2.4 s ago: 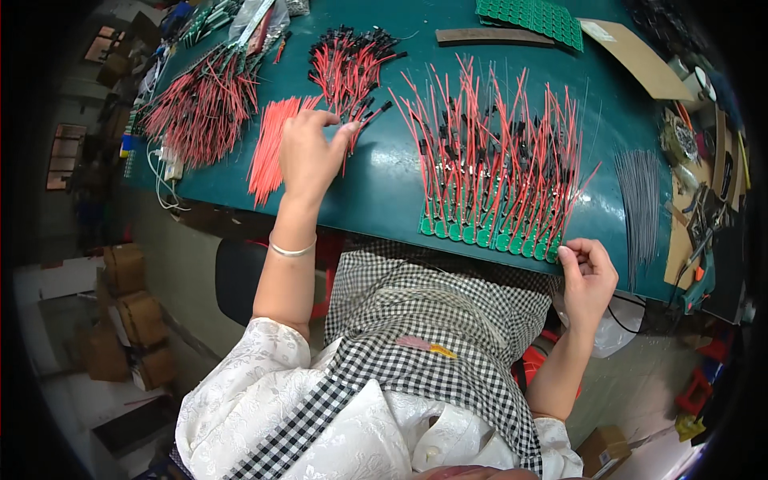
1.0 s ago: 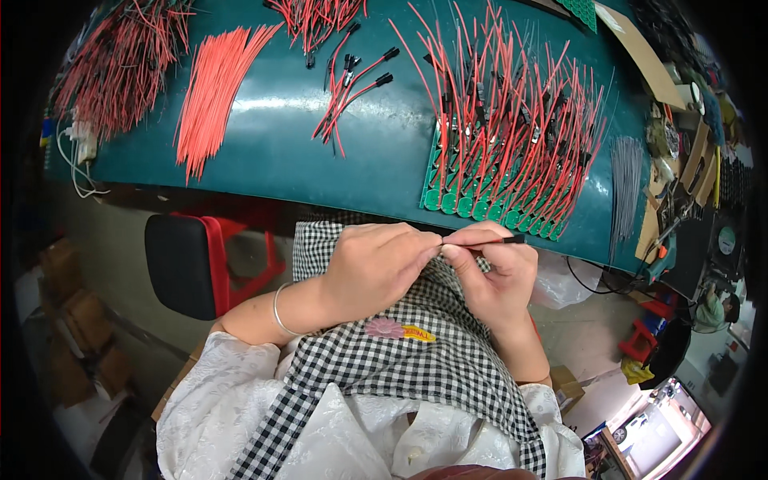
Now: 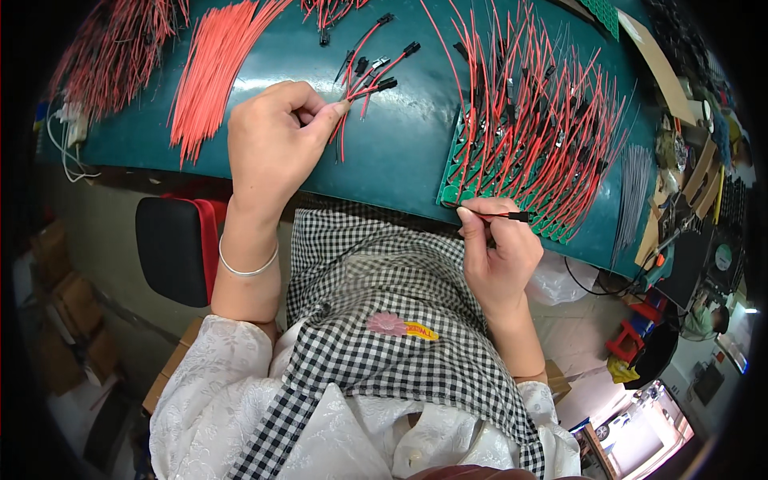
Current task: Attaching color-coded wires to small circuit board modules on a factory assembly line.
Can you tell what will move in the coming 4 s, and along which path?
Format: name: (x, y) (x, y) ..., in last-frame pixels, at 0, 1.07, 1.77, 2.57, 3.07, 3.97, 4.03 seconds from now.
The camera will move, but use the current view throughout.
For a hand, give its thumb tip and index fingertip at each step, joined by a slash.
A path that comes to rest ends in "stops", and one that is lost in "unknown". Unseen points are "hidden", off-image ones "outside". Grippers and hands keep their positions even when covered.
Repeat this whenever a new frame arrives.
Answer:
red-black wire with connector: (362, 92) (334, 95) (364, 109) (491, 230) (502, 223) (501, 223) (495, 218)
red-black wire with connector: hidden (368, 92) (368, 92) (368, 92) (360, 97) (318, 78) (326, 81)
left hand: (337, 105)/(315, 113) (355, 116)/(367, 108) (375, 128)/(381, 125) (438, 246)/(447, 236) (349, 105)/(330, 105) (328, 88)/(327, 82) (336, 92)/(335, 82)
right hand: (462, 210)/(473, 222) (462, 212)/(474, 224) (463, 212)/(475, 225) (456, 234)/(468, 214) (481, 210)/(486, 209) stops

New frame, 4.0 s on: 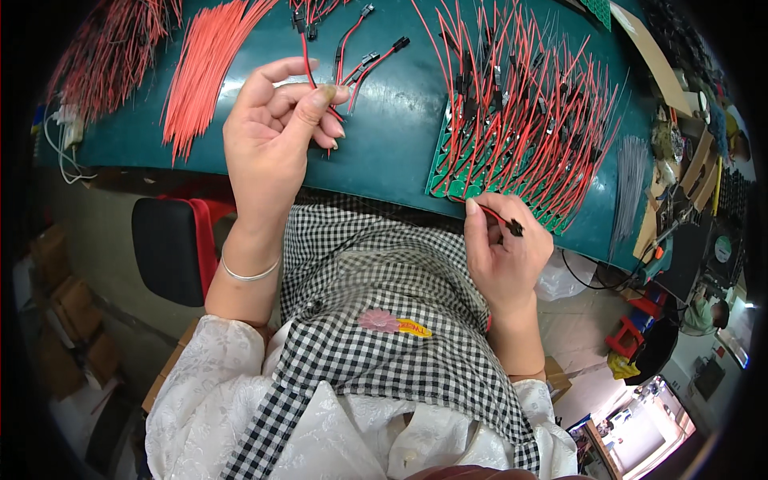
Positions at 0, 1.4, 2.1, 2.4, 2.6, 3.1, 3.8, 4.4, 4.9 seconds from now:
red-black wire with connector: (311, 74) (510, 218) (502, 212) (491, 194) (465, 195) hidden hidden hidden hidden
red-black wire with connector: hidden (346, 75) (323, 74) (320, 74) (316, 76) (498, 217) (532, 227) (521, 230) (520, 233)
red-black wire with connector: (366, 72) (366, 72) (366, 72) (366, 72) (366, 72) (366, 72) (361, 80) (358, 59) (350, 83)
left hand: (321, 84)/(320, 74) (360, 77)/(341, 68) (334, 76)/(315, 80) (334, 64)/(325, 64) (332, 70)/(324, 62) (452, 234)/(452, 224) (355, 94)/(350, 81) (345, 67)/(337, 63) (355, 84)/(348, 84)
right hand: (471, 202)/(480, 203) (483, 209)/(487, 207) (486, 208)/(492, 212) (474, 202)/(487, 208) (462, 194)/(481, 202) (533, 210)/(532, 190) (498, 214)/(503, 207) (488, 211)/(496, 207) (485, 214)/(497, 211)

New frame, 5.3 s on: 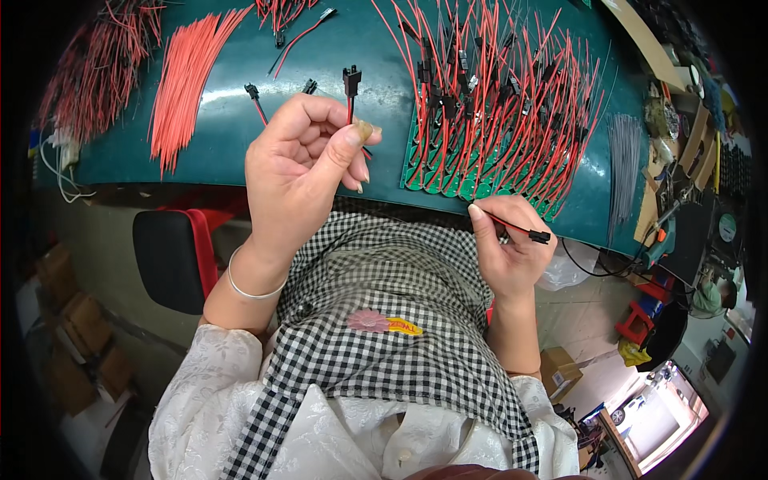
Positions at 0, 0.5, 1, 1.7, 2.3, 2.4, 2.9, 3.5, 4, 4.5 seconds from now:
red-black wire with connector: (350, 115) (417, 172) (488, 226) (523, 214) (515, 208) (516, 209) (515, 210) (505, 195) (508, 191) (509, 187)
red-black wire with connector: (260, 110) (260, 110) (260, 110) (267, 118) (280, 103) (282, 100) (294, 88) (313, 98) (287, 72) (299, 79)
red-black wire with connector: (306, 92) (306, 92) (306, 92) (306, 92) (313, 95) (308, 86) (309, 104) (325, 96) (299, 72) (318, 77)
left hand: (355, 125)/(349, 125) (412, 183)/(405, 177) (452, 240)/(455, 234) (279, 105)/(252, 111) (299, 97)/(285, 100) (295, 90)/(284, 95) (324, 101)/(299, 90) (314, 98)/(297, 91) (292, 76)/(286, 73) (300, 77)/(303, 67)
right hand: (474, 206)/(481, 206) (468, 179)/(480, 192) (500, 223)/(501, 213) (491, 205)/(494, 206) (490, 201)/(498, 205) (491, 202)/(499, 206) (492, 202)/(499, 207) (489, 199)/(504, 206) (489, 192)/(505, 201) (486, 191)/(504, 203)

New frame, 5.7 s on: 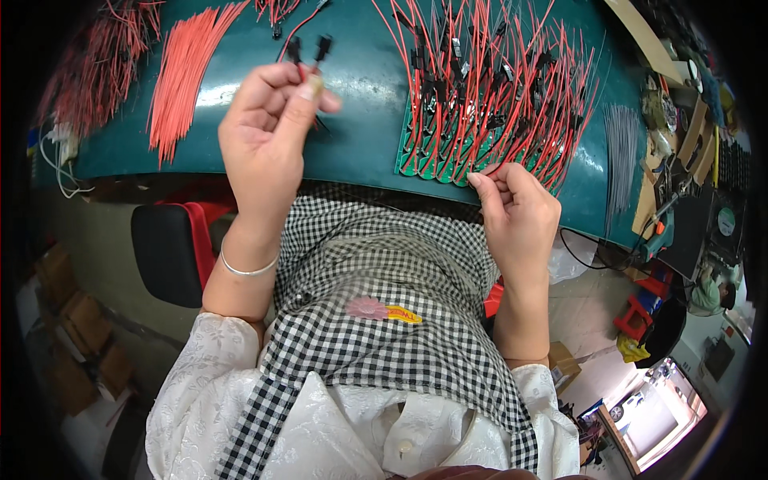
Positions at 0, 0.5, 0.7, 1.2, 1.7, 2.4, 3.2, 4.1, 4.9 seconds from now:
red-black wire with connector: (301, 76) (492, 203) (516, 248) (534, 205) (532, 202) (530, 201) hidden hidden hidden
red-black wire with connector: (314, 71) (453, 205) (455, 229) (365, 121) (365, 111) (366, 111) (413, 155) (552, 198) (543, 199)
red-black wire with connector: (299, 25) (299, 25) (299, 25) (299, 25) (299, 25) (299, 25) (299, 25) (308, 41) (276, 32)
left hand: (314, 87)/(315, 78) (446, 218)/(448, 213) (450, 241)/(454, 239) (376, 132)/(378, 124) (368, 123)/(369, 117) (370, 124)/(370, 118) (408, 170)/(416, 161) (294, 49)/(280, 45) (263, 42)/(269, 46)
right hand: (475, 174)/(492, 186) (509, 199)/(508, 187) (483, 252)/(490, 236) (511, 196)/(511, 192) (513, 193)/(513, 194) (511, 191)/(512, 192) (501, 179)/(512, 186) (521, 195)/(523, 200) (514, 196)/(517, 201)

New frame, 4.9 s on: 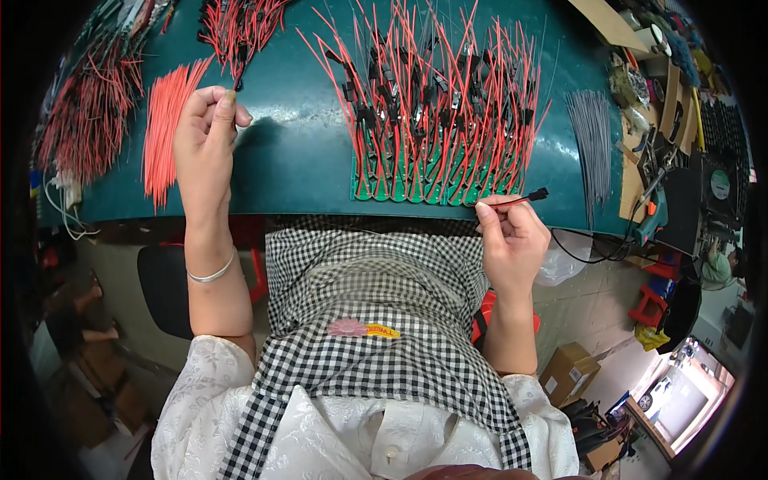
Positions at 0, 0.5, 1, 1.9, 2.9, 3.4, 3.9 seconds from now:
red-black wire with connector: (510, 202) (491, 193) hidden hidden hidden hidden hidden
red-black wire with connector: (236, 86) (243, 95) (390, 201) (522, 192) (516, 208) (529, 203) (520, 199)
red-black wire with connector: hidden hidden hidden hidden (296, 89) (247, 82) (207, 77)
left hand: (228, 96)/(234, 98) (241, 104)/(248, 99) (380, 214)/(394, 202) (247, 102)/(244, 96) (287, 104)/(271, 106) (238, 103)/(241, 106) (220, 100)/(232, 92)
right hand: (480, 204)/(485, 207) (473, 199)/(484, 209) (463, 222)/(478, 215) (499, 198)/(502, 209) (500, 208)/(503, 212) (497, 205)/(500, 206) (496, 202)/(505, 212)

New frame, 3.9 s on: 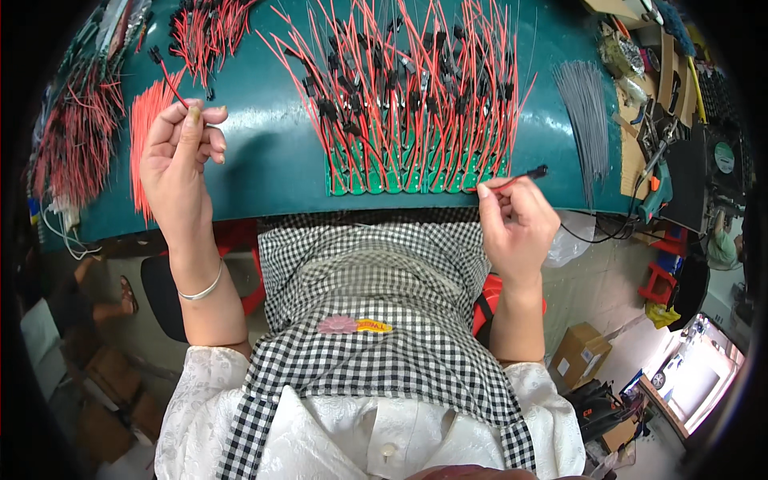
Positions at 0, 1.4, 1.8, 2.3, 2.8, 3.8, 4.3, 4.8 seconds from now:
red-black wire with connector: (175, 91) (486, 238) (533, 189) (522, 191) (514, 190) (513, 166) hidden hidden
red-black wire with connector: hidden hidden hidden (245, 115) (230, 109) (257, 141) (435, 229) (495, 263)
left hand: (190, 112)/(201, 102) (426, 258)/(436, 254) (207, 103)/(222, 80) (246, 116)/(237, 110) (230, 112)/(226, 116) (256, 144)/(254, 146) (428, 236)/(426, 230) (438, 275)/(441, 274)
right hand: (485, 185)/(494, 195) (440, 251)/(441, 236) (508, 188)/(508, 189) (504, 189)/(507, 191) (503, 187)/(506, 189) (494, 188)/(502, 192) (470, 208)/(481, 203) (452, 281)/(449, 265)

